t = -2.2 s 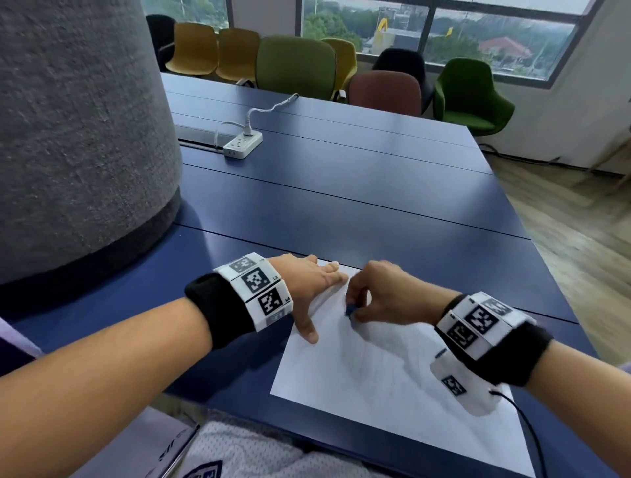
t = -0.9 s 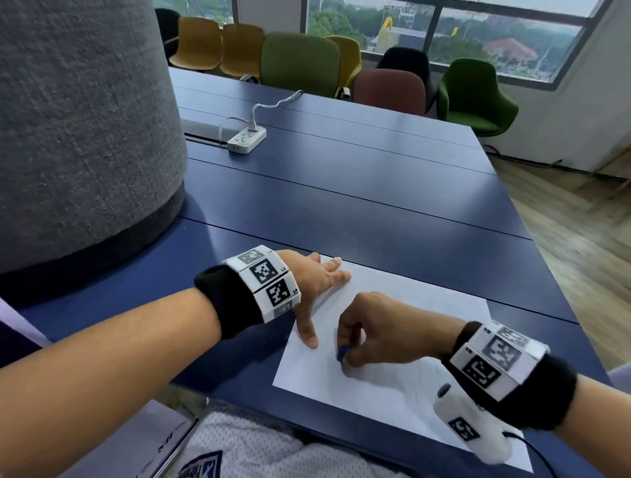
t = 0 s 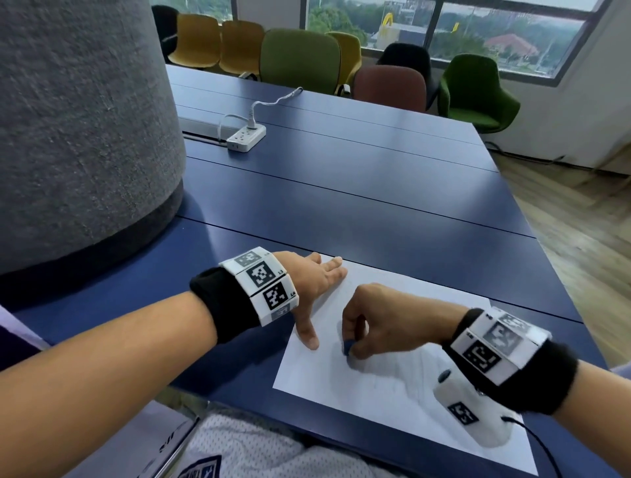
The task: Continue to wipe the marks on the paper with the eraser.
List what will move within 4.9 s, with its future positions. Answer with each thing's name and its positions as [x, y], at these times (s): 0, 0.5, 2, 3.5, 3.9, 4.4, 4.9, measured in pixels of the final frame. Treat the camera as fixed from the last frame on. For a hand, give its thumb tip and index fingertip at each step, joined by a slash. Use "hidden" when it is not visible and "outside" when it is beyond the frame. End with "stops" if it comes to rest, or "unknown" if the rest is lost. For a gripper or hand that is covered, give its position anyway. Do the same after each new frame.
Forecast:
small blue eraser: [348, 347] [355, 311] [363, 293] [350, 334] [352, 349] [359, 354] [359, 370]
left hand: [313, 346]/[346, 263] [312, 347]/[345, 264] [311, 347]/[355, 273] [310, 348]/[356, 272] [311, 348]/[356, 272] [311, 349]/[355, 272] [311, 347]/[351, 267]
right hand: [353, 356]/[349, 349] [363, 314]/[357, 312] [368, 300]/[366, 295] [352, 343]/[350, 335] [355, 361]/[353, 352] [364, 361]/[365, 354] [367, 378]/[366, 371]

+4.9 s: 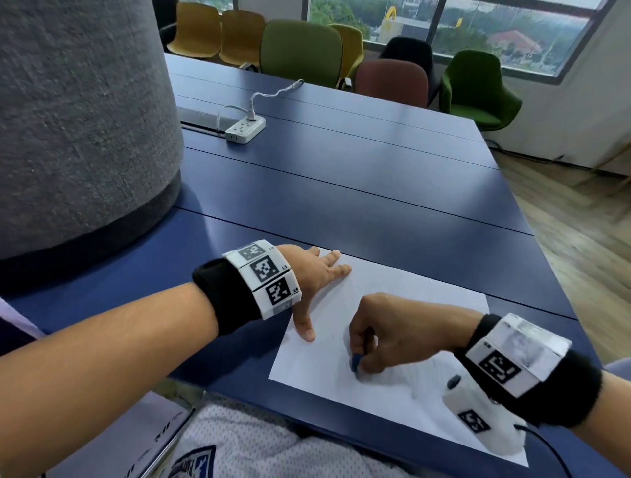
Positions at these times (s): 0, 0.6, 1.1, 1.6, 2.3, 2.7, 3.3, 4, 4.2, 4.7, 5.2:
small blue eraser: [355, 363] [350, 364] [363, 306] [361, 292] [371, 284] [376, 280] [376, 288] [372, 298] [367, 332] [361, 345] [359, 336]
left hand: [307, 339]/[349, 261] [305, 340]/[350, 262] [308, 340]/[350, 262] [306, 340]/[350, 265] [306, 342]/[359, 269] [304, 342]/[365, 273] [305, 341]/[365, 273] [304, 340]/[368, 274] [304, 341]/[363, 271] [305, 337]/[364, 271] [304, 339]/[360, 267]
right hand: [362, 371]/[361, 363] [358, 370]/[357, 365] [368, 309]/[366, 307] [366, 295]/[366, 291] [376, 290]/[374, 286] [380, 285]/[379, 280] [379, 297]/[382, 290] [374, 304]/[377, 299] [371, 338]/[373, 331] [365, 353]/[365, 345] [367, 345]/[367, 338]

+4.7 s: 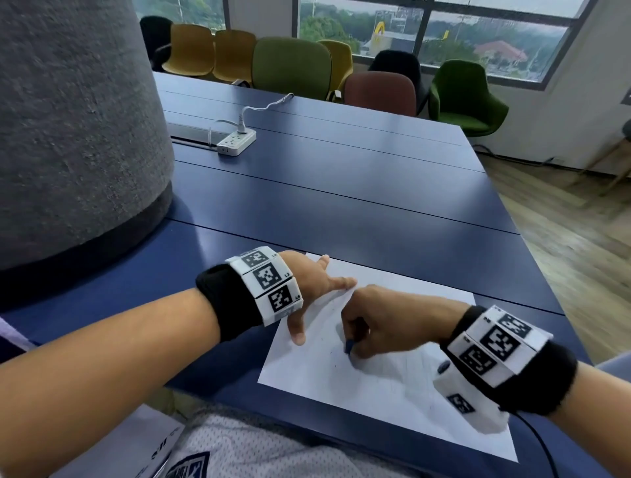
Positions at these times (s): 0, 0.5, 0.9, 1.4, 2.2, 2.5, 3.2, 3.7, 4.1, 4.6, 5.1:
small blue eraser: [349, 346] [347, 337] [355, 288] [354, 277] [355, 303] [358, 305] [360, 311] [361, 288] [361, 300] [359, 288] [357, 310]
left hand: [295, 341]/[353, 274] [293, 343]/[348, 271] [292, 345]/[338, 266] [294, 344]/[342, 268] [294, 343]/[345, 270] stops
right hand: [353, 354]/[353, 346] [355, 346]/[354, 339] [360, 293]/[364, 292] [359, 282]/[360, 280] [359, 308]/[358, 304] [360, 310]/[361, 306] [365, 317]/[365, 311] [367, 295]/[368, 292] [367, 310]/[368, 305] [365, 297]/[365, 292] [360, 318]/[361, 313]

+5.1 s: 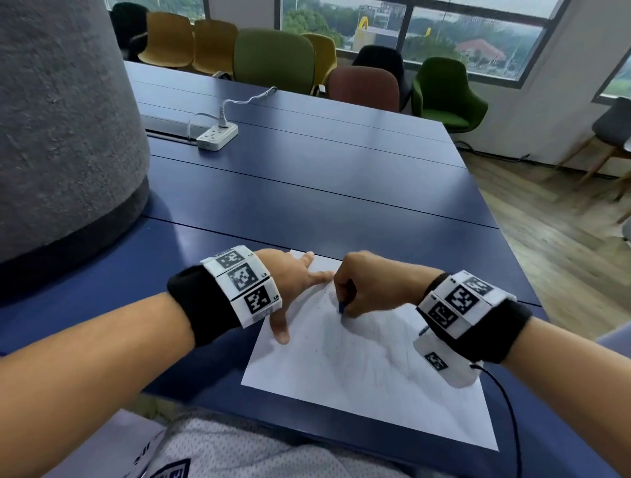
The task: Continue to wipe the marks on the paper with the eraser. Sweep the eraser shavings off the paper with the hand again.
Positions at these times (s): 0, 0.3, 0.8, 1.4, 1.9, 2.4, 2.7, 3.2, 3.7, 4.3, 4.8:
small blue eraser: [342, 306] [342, 316] [337, 343] [334, 351] [347, 321] [345, 327] [401, 370] [412, 389] stops
left hand: [277, 343]/[332, 270] [278, 343]/[333, 268] [279, 342]/[332, 267] [279, 342]/[333, 267] [281, 344]/[333, 268] [280, 342]/[333, 267] [278, 352]/[331, 274] [304, 357]/[347, 294] [313, 381]/[295, 299] [340, 392]/[333, 306] [337, 342]/[302, 275]
right hand: [345, 315]/[347, 310] [344, 327]/[346, 321] [341, 350]/[344, 343] [340, 360]/[343, 352] [352, 333]/[355, 323] [352, 332]/[350, 327] [393, 377]/[398, 376] [402, 387]/[396, 347] [405, 393]/[401, 342] [405, 392]/[405, 364] [405, 392]/[406, 364]

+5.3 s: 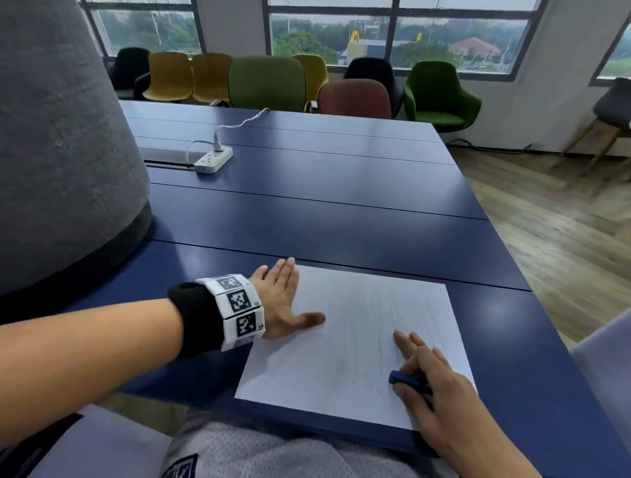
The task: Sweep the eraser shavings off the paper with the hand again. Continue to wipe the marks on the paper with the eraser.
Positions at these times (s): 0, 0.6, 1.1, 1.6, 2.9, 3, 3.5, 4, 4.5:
small blue eraser: [400, 378] [401, 377] [402, 377] [372, 312] [348, 305] [349, 316] [342, 291] [343, 332] [348, 312]
left hand: [323, 317]/[295, 266] [327, 352]/[324, 292] [318, 343]/[313, 282] [307, 347]/[326, 281] [319, 358]/[331, 274] [319, 358]/[331, 274] [319, 359]/[331, 276] [320, 358]/[337, 275] [319, 358]/[340, 276]
right hand: [397, 382]/[398, 356] [396, 382]/[398, 356] [396, 381]/[392, 349] [372, 315]/[376, 318] [353, 311]/[351, 309] [353, 320]/[351, 317] [343, 297]/[344, 293] [346, 337]/[347, 332] [351, 316]/[355, 312]

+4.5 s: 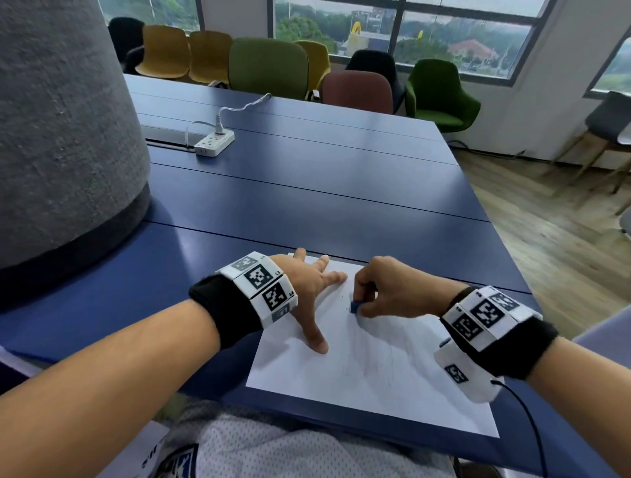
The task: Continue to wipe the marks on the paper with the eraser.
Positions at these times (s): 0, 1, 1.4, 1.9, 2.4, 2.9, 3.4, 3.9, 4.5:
small blue eraser: [355, 306] [357, 353] [351, 369] [347, 355] [346, 333] [350, 289] [357, 317] [361, 281] [358, 288]
right hand: [357, 311]/[362, 307] [360, 358]/[362, 354] [356, 370]/[355, 364] [350, 360]/[349, 355] [348, 337]/[349, 332] [353, 295]/[355, 291] [363, 322]/[359, 318] [362, 285]/[365, 282] [363, 291]/[361, 288]

